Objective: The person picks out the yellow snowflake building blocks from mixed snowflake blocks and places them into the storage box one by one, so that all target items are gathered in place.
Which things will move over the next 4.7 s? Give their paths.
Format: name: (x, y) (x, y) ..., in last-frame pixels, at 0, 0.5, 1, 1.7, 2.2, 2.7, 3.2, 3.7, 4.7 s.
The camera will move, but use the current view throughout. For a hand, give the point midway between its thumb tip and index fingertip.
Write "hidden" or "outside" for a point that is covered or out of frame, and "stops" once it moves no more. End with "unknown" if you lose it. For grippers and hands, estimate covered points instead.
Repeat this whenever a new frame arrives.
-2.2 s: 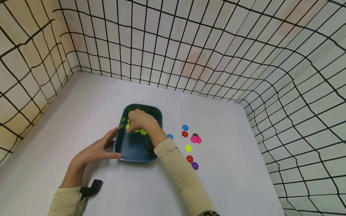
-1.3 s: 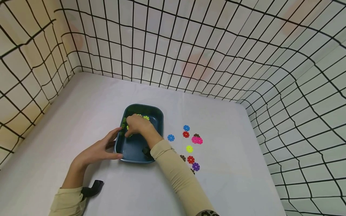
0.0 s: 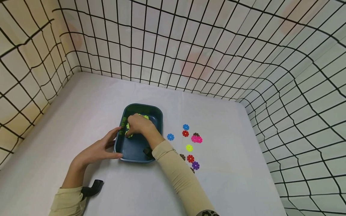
right hand: (131, 133) (132, 129) (138, 125) (161, 126) (178, 131) (186, 137) (190, 144) (191, 146) (191, 148)

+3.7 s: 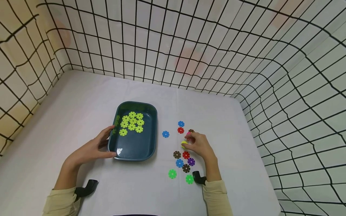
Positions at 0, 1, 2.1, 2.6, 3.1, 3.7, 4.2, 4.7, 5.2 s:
yellow snowflake block: (184, 144) (184, 144) (190, 146) stops
right hand: (186, 142) (186, 145) (189, 146) (194, 150) stops

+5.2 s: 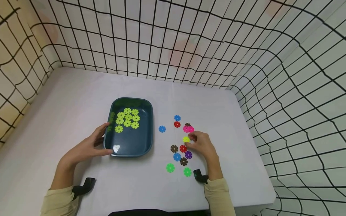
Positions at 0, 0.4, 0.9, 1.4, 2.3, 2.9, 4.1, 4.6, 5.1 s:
yellow snowflake block: (187, 140) (186, 140) (186, 140) (180, 135) (142, 118) (126, 117) hidden (128, 132) (127, 131)
right hand: (189, 141) (189, 141) (189, 142) (183, 136) (144, 119) (128, 118) (129, 129) stops

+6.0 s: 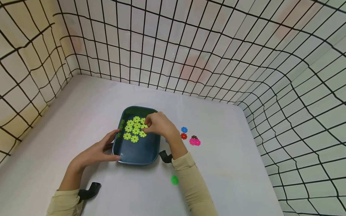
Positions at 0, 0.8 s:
right hand: (147, 128) (173, 133)

